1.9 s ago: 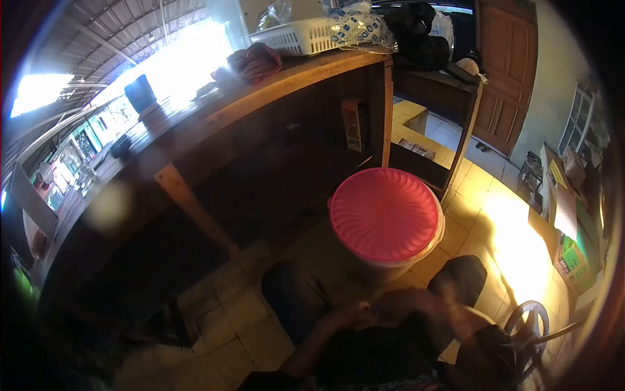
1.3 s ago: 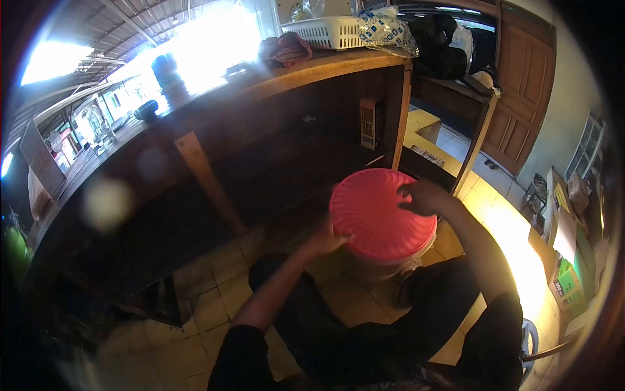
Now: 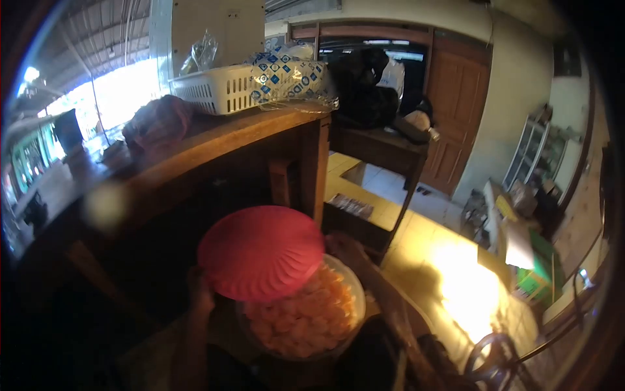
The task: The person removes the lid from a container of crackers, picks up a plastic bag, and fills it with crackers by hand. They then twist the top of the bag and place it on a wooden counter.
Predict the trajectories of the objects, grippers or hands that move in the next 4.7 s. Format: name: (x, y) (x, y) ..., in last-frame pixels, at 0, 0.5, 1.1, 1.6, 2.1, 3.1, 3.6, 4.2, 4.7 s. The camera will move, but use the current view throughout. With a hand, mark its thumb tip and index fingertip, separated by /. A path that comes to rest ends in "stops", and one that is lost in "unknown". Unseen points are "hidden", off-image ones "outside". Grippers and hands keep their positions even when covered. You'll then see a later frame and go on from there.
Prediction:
round pink plastic lid: (261, 253) (239, 244) stops
flat black phone: (410, 132) (410, 132) (400, 126) (421, 106) (398, 140) (419, 146) stops
red and white pack of plastic bags: hidden hidden hidden (401, 123) (401, 123) hidden hidden (395, 92) (382, 110)
left hand: (202, 275)/(198, 266) (216, 263)/(206, 261) (231, 271)/(200, 260) (231, 272)/(207, 260) (242, 270)/(221, 256) (251, 271)/(231, 255) (255, 273)/(233, 256) (247, 276)/(226, 258) (239, 280)/(229, 266)
right hand: (328, 239)/(329, 238) (333, 238)/(332, 230) (393, 138)/(408, 132) (422, 128)/(434, 116) (417, 153)/(409, 129) (391, 118)/(398, 120) (393, 114)/(393, 115) (404, 89)/(405, 89) (405, 98)/(400, 102)

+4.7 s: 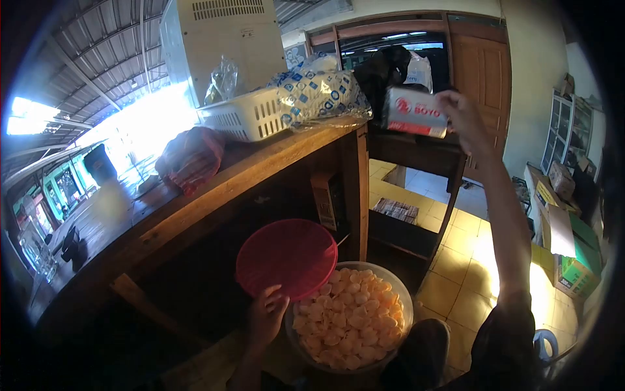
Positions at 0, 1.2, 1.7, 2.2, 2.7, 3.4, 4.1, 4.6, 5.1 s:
red and white pack of plastic bags: (416, 112) (286, 279) (288, 276) (287, 278) (295, 278) (284, 270) stops
small clear plastic bag: hidden hidden hidden hidden hidden (312, 285) (314, 298) (320, 290) (308, 305)
round pale orange cracker: hidden (317, 303) (302, 347) hidden hidden hidden hidden hidden hidden
left hand: (288, 298)/(277, 285) (276, 286)/(278, 281) (280, 287)/(286, 279) (282, 289)/(282, 284) (300, 293)/(299, 289) (285, 284)/(283, 275) (286, 288)/(286, 282) (288, 296)/(292, 291) (310, 290)/(300, 300)
right hand: (437, 97)/(433, 101) (326, 311)/(320, 306) (319, 340)/(305, 337) (330, 380)/(318, 374) (313, 297)/(307, 290) (325, 269)/(329, 273) (334, 287)/(330, 285) (342, 269)/(342, 263) (314, 306)/(321, 301)

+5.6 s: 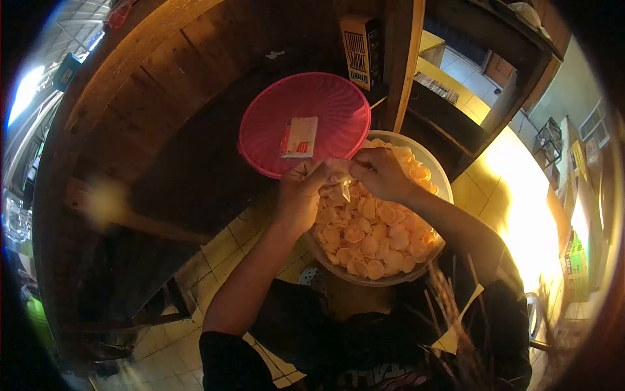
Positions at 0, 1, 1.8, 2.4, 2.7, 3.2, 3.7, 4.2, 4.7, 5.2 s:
small clear plastic bag: (338, 180) (322, 194) (358, 198) (348, 200) (362, 200) (356, 198) (349, 202) (341, 192) (354, 203) (341, 196)
left hand: (328, 158)/(325, 171) (312, 180)/(319, 181) (365, 201)/(359, 166) (325, 192)/(331, 181) (354, 202)/(361, 179) (359, 198)/(351, 175) (348, 189)/(351, 178) (344, 190)/(338, 171) (353, 189)/(352, 188) (319, 183)/(331, 184)
right hand: (350, 170)/(354, 177) (381, 186)/(381, 183) (356, 182)/(357, 168) (356, 192)/(353, 180) (359, 188)/(357, 173) (358, 172)/(347, 162) (350, 196)/(350, 182) (356, 186)/(349, 179) (349, 205)/(347, 181) (380, 228)/(381, 213)

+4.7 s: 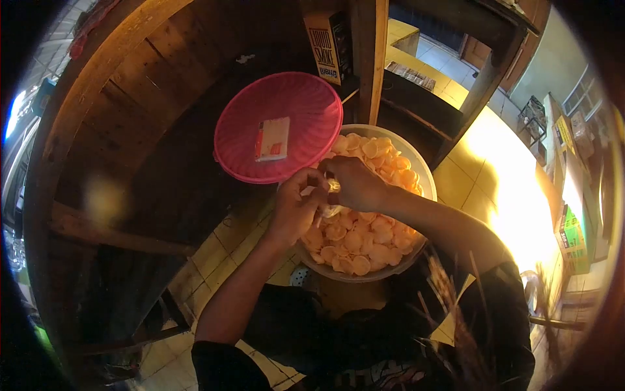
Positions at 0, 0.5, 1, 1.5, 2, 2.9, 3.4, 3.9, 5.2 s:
small clear plastic bag: (330, 200) (317, 194) (328, 191) (324, 195) (331, 201) (327, 200) (332, 207) (325, 195) (319, 197)
left hand: (327, 186)/(326, 185) (293, 183)/(305, 183) (327, 187)/(328, 172) (324, 189)/(321, 168) (324, 186)/(327, 172) (311, 177)/(312, 170) (344, 208)/(340, 175) (319, 191)/(320, 168) (321, 186)/(321, 169)
right hand: (325, 202)/(322, 178) (362, 223)/(361, 207) (337, 185)/(328, 160) (333, 197)/(328, 184) (330, 194)/(326, 183) (324, 189)/(324, 177) (333, 186)/(327, 151) (335, 189)/(317, 154) (331, 184)/(322, 175)

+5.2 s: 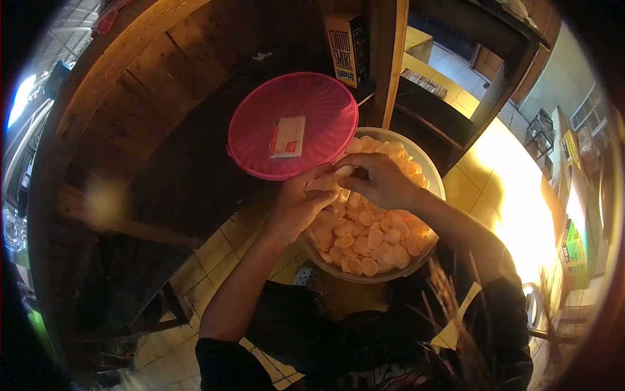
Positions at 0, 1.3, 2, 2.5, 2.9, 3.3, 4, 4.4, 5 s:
small clear plastic bag: (334, 195) (333, 199) (344, 203) (331, 205) (337, 215) (330, 207) (336, 200) (340, 208) (320, 196)
left hand: (337, 185)/(337, 169) (334, 199)/(324, 166) (332, 195)/(333, 175) (325, 182)/(328, 174) (333, 194)/(339, 185) (320, 176)/(319, 162) (319, 186)/(327, 182) (339, 187)/(343, 183) (300, 171)/(306, 166)
right hand: (346, 184)/(338, 174) (349, 177)/(345, 167) (342, 191)/(340, 180) (340, 197)/(336, 172) (335, 200)/(333, 171) (337, 201)/(336, 171) (350, 189)/(348, 161) (341, 194)/(336, 159) (368, 208)/(365, 203)

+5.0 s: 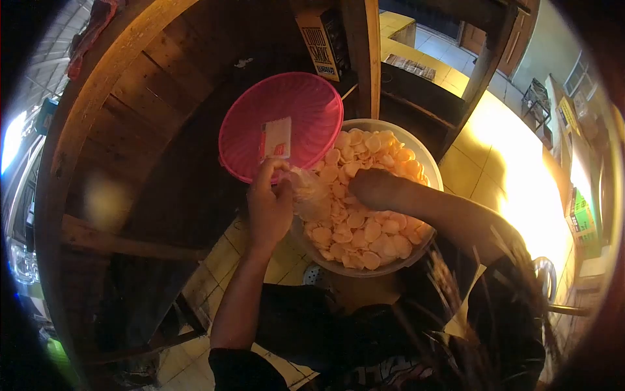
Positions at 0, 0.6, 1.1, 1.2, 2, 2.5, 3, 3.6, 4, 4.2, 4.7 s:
small clear plastic bag: (310, 195) (331, 203) (312, 198) (315, 198) (323, 193) (322, 195) (332, 202) (323, 204) (330, 203) (326, 199) (322, 199)
left hand: (286, 173)/(292, 167) (335, 187)/(336, 175) (302, 185)/(302, 177) (303, 184)/(303, 173) (316, 178)/(312, 165) (324, 189)/(321, 167) (326, 193)/(333, 173) (306, 187)/(310, 166) (317, 199)/(313, 166) (314, 199)/(313, 165) (302, 191)/(303, 167)
right hand: (364, 201)/(360, 196) (326, 187)/(324, 160) (354, 188)/(347, 174) (355, 189)/(350, 177) (337, 184)/(335, 174) (326, 189)/(334, 180) (328, 188)/(340, 183) (326, 189)/(337, 177) (340, 180)/(335, 177) (338, 188)/(330, 183) (335, 193)/(317, 181)

